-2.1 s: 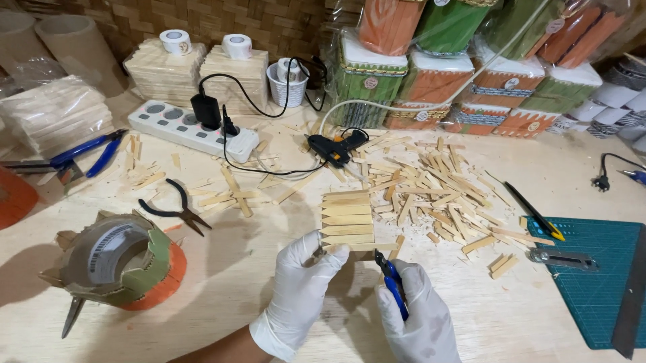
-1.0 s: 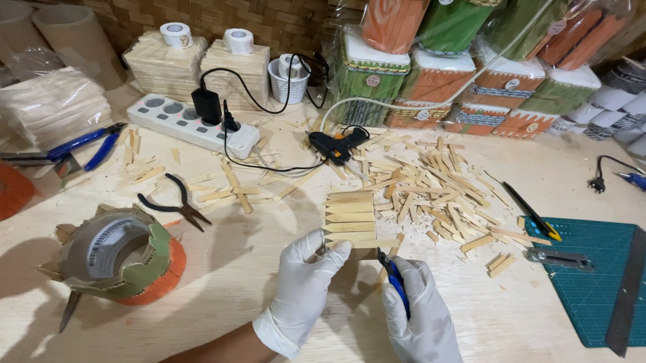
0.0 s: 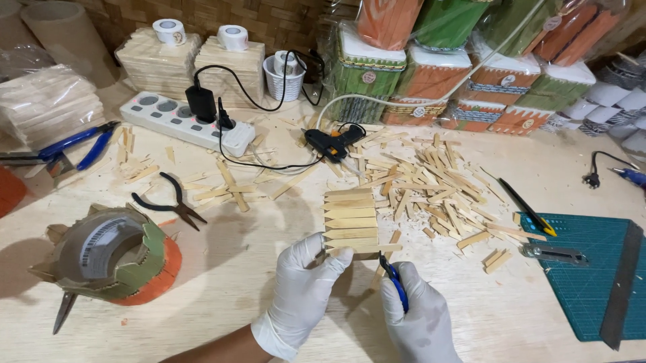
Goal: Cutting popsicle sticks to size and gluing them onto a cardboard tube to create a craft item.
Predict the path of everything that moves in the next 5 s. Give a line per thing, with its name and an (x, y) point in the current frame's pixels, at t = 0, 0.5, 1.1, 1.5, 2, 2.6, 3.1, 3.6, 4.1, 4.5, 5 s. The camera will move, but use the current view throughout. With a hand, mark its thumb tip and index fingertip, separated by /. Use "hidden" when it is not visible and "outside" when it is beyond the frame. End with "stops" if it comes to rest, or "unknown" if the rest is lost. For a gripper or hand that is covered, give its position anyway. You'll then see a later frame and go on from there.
cardboard tube with pointed sticks glued on: (350, 222) (353, 216) (309, 204) stops
blue-handled flush cutters: (395, 278) (407, 275) (416, 270) (414, 273) (403, 289) (401, 297) stops
pale wooden popsicle stick: (367, 248) (382, 242) (400, 240) (400, 240) (368, 260) (369, 267) (367, 267) (370, 268) (368, 269) (369, 267) (373, 278)
left hand: (351, 250)/(354, 248) (357, 249)/(357, 231) (319, 230)/(323, 215) (361, 253)/(374, 229) (369, 261)/(379, 266) (375, 268)/(378, 283) (374, 268)/(380, 278) (373, 270)/(380, 282) (374, 270)/(381, 280) (373, 271)/(378, 289) (377, 279)/(383, 286)
right hand: (386, 282)/(390, 281) (398, 277)/(395, 285) (408, 271)/(403, 277) (409, 276)/(404, 277) (386, 296)/(409, 277) (393, 306)/(399, 294) (391, 308)/(399, 302) (392, 307)/(396, 296) (390, 303)/(400, 295) (388, 306)/(398, 288) (389, 307)/(391, 300)

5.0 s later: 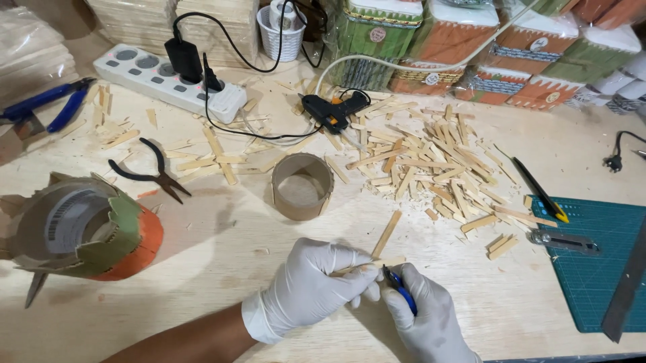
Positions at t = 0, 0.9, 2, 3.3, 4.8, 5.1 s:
blue-handled flush cutters: (400, 288) (399, 281) (400, 209) (383, 241) (384, 247) (385, 250)
pale wooden popsicle stick: (370, 266) (348, 246) (358, 230) (340, 219) (347, 231) (348, 232)
left hand: (374, 269)/(381, 276) (355, 239)/(368, 253) (355, 231)/(364, 231) (339, 222)/(336, 229) (345, 234)/(349, 227) (348, 235)/(351, 232)
right hand: (386, 294)/(389, 285) (387, 277)/(407, 282) (378, 224)/(382, 207) (374, 250)/(377, 241) (373, 253)/(374, 248) (373, 253)/(382, 257)

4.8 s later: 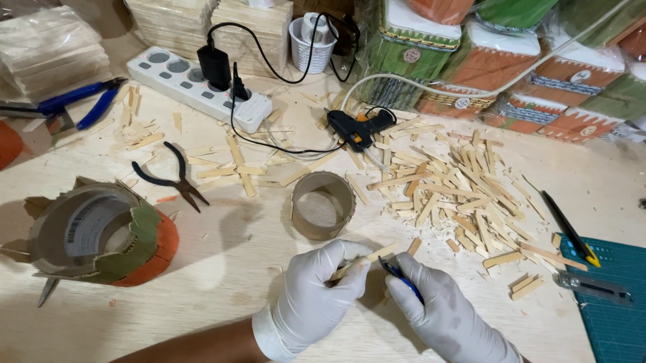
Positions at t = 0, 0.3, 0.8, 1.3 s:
blue-handled flush cutters: (402, 278) (402, 280) (400, 278) (430, 253)
right hand: (389, 284)/(390, 277) (389, 283)/(397, 287) (386, 280)/(397, 286) (406, 265)/(402, 249)

